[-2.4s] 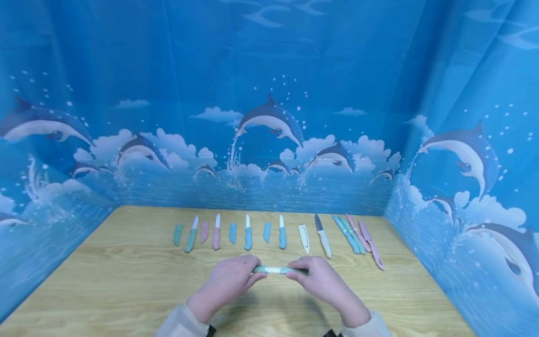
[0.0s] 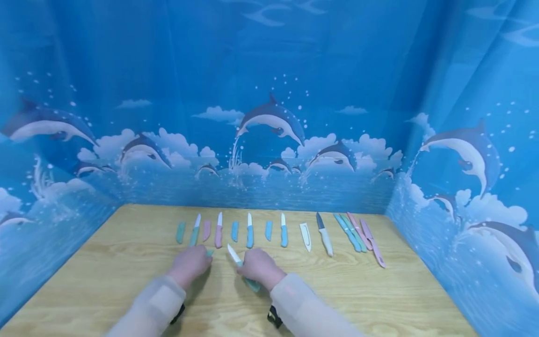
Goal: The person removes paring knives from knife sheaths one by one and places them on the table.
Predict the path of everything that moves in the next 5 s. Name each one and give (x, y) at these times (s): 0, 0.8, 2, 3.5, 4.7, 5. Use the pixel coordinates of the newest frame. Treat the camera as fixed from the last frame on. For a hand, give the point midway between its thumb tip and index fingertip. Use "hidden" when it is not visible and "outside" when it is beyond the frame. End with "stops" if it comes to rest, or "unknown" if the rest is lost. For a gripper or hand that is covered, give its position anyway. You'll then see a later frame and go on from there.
green paring knife: (242, 267) (225, 270) stops
green knife sheath: (210, 252) (207, 259) (208, 271) stops
right hand: (242, 274) (223, 271) (222, 269) (340, 223) unknown

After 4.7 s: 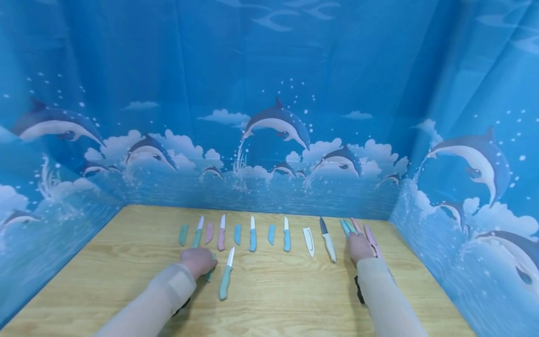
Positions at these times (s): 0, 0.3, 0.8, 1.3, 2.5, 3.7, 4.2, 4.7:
blue paring knife: hidden hidden (354, 239) hidden (292, 260) (290, 274) stops
blue knife sheath: (344, 227) (344, 231) (348, 229) hidden (274, 252) (275, 275) stops
left hand: (209, 268) (209, 268) (209, 268) (209, 256) (257, 249) (279, 270) (275, 285) (274, 285)

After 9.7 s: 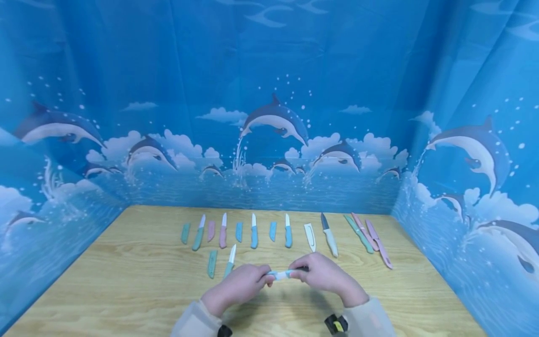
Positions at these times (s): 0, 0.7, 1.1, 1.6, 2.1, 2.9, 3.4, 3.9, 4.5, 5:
blue paring knife: (291, 273) (292, 273) (293, 273) (294, 272) (295, 271) (297, 271) (299, 269) (303, 266) (299, 253) (287, 269)
blue knife sheath: (271, 274) (270, 274) (270, 274) (269, 273) (268, 273) (268, 273) (267, 271) (262, 269) (253, 258) (255, 261)
left hand: (272, 282) (271, 282) (271, 282) (270, 281) (270, 282) (269, 281) (268, 281) (262, 276) (252, 261) (254, 265)
right hand: (286, 275) (288, 275) (288, 274) (289, 274) (290, 274) (292, 273) (294, 272) (299, 267) (297, 257) (282, 267)

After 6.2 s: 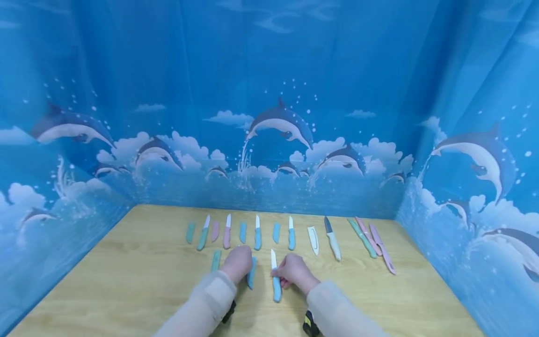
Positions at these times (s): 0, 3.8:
right hand: (274, 275) (362, 239)

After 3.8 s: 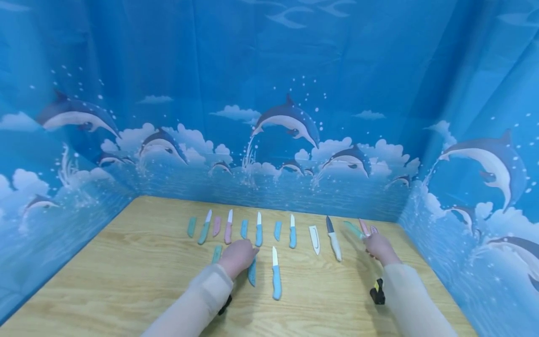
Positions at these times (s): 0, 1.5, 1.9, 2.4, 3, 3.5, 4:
green paring knife with sheath: (363, 237) (300, 269) (299, 270) stops
left hand: (253, 251) (294, 263) (294, 269) (289, 282) stops
right hand: (365, 241) (298, 274) stops

